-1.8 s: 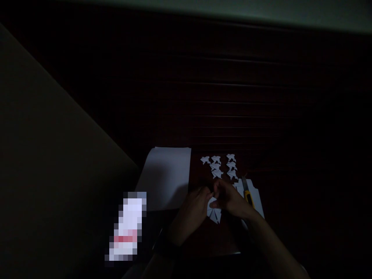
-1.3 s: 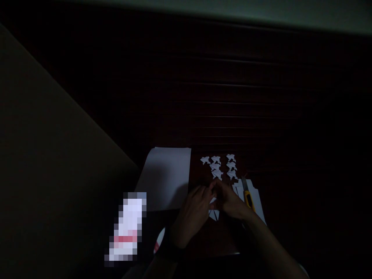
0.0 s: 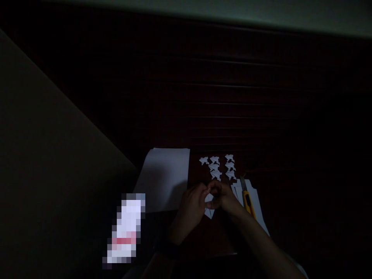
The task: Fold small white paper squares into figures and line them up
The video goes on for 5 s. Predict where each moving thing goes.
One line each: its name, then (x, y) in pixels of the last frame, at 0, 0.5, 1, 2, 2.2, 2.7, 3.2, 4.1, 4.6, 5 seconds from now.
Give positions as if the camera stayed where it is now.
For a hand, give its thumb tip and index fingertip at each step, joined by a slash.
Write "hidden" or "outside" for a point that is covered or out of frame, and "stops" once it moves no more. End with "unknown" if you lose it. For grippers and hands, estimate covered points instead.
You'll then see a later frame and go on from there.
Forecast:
partly folded white paper square: (209, 206) (208, 205) (208, 201) (203, 186) (205, 185) (205, 181) (204, 181) (204, 182) (202, 186) (201, 185)
left hand: (206, 191)/(209, 197) (207, 190)/(208, 197) (204, 187)/(208, 192) (200, 182)/(199, 183) (200, 182)/(200, 183) (201, 183)/(201, 179) (202, 184)/(201, 174) (205, 186)/(202, 175) (203, 184)/(202, 180) (200, 182)/(199, 175)
right hand: (209, 206)/(209, 191) (207, 205)/(207, 191) (206, 202)/(209, 187) (207, 191)/(208, 185) (210, 185)/(210, 186) (211, 183)/(211, 174) (212, 184)/(209, 178) (213, 182)/(214, 173) (212, 185)/(209, 179) (211, 186)/(208, 180)

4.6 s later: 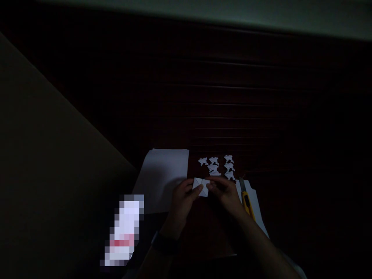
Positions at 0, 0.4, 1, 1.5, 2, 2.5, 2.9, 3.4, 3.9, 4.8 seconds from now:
partly folded white paper square: (201, 187) (199, 185) (198, 188) (199, 191) (201, 191) (201, 194) (202, 195) (201, 195) (203, 199) (203, 195)
left hand: (202, 185)/(201, 181) (198, 182)/(198, 176) (201, 185)/(197, 177) (201, 187)/(201, 181) (203, 188)/(203, 182) (206, 195)/(204, 185) (208, 195)/(205, 187) (207, 194)/(204, 187) (208, 198)/(206, 189) (206, 188)/(204, 184)
right hand: (210, 185)/(207, 180) (210, 186)/(207, 181) (208, 190)/(205, 186) (208, 188)/(205, 191) (209, 185)/(208, 188) (209, 190)/(208, 192) (209, 190)/(210, 192) (209, 188)/(209, 190) (208, 191)/(211, 187) (207, 197)/(208, 184)

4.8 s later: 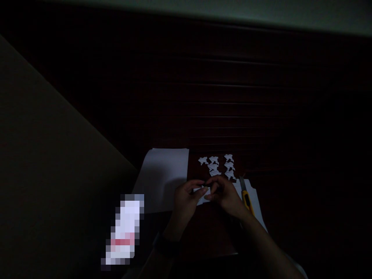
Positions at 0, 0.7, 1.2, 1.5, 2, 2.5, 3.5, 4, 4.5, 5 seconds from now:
partly folded white paper square: (203, 195) (202, 192) (203, 187) (202, 187) (200, 187) stops
right hand: (207, 196)/(208, 184) (207, 192)/(209, 180) (209, 189)/(210, 179) (210, 188)/(210, 179) (209, 190)/(209, 186) (209, 186)/(209, 186) (210, 190)/(204, 188) (210, 190)/(206, 189) (209, 193)/(204, 194) (206, 193)/(204, 196)

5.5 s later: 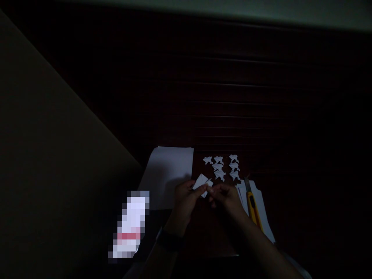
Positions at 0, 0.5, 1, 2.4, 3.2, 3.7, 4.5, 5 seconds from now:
partly folded white paper square: (203, 184) (204, 184) (203, 190) (208, 195) (212, 201) (212, 199) (202, 182) (202, 187)
left hand: (207, 185)/(206, 185) (207, 184)/(207, 182) (206, 182)/(203, 178) (209, 185)/(206, 182) (213, 190)/(211, 187) (211, 186)/(208, 181) (197, 179)/(197, 177) (202, 181)/(201, 179)
right hand: (212, 187)/(211, 194) (211, 189)/(212, 194) (210, 191)/(210, 195) (209, 195)/(213, 182) (213, 199)/(210, 186) (213, 193)/(213, 183) (208, 193)/(206, 186) (209, 202)/(206, 190)

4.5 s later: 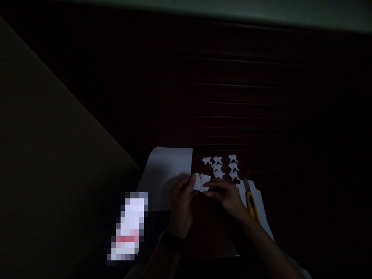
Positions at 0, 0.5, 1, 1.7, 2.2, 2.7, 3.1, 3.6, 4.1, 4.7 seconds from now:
left hand: (196, 179)/(197, 177) (202, 181)/(201, 180) (201, 181)/(199, 175) (203, 183)/(201, 181) (205, 184)/(197, 178) (207, 184)/(202, 179) (210, 186)/(206, 180) (212, 193)/(200, 170) (210, 192)/(207, 182) (210, 191)/(206, 182)
right hand: (207, 194)/(205, 186) (209, 202)/(205, 190) (209, 194)/(206, 188) (211, 189)/(206, 188) (212, 188)/(209, 186) (215, 186)/(210, 185) (216, 184)/(213, 185) (215, 188)/(211, 189) (213, 189)/(210, 192) (213, 187)/(212, 188)

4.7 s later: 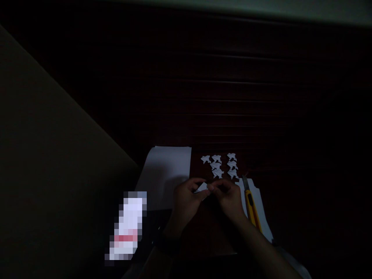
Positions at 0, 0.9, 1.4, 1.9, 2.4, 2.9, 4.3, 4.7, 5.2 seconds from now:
partly folded white paper square: (202, 188) (202, 191) (201, 191) (203, 195) (210, 190) (211, 193) (202, 191) (203, 190) (203, 186)
left hand: (208, 190)/(205, 181) (208, 190)/(204, 181) (208, 193)/(206, 185) (211, 195)/(206, 182) (209, 192)/(207, 184) (210, 192)/(210, 192) (205, 183)/(201, 179) stops
right hand: (212, 186)/(211, 187) (210, 186)/(211, 188) (212, 188)/(209, 189) (209, 195)/(209, 186) (215, 184)/(219, 178) (212, 193)/(214, 183) (209, 191)/(213, 180) (209, 190)/(209, 187) (211, 189)/(212, 184)

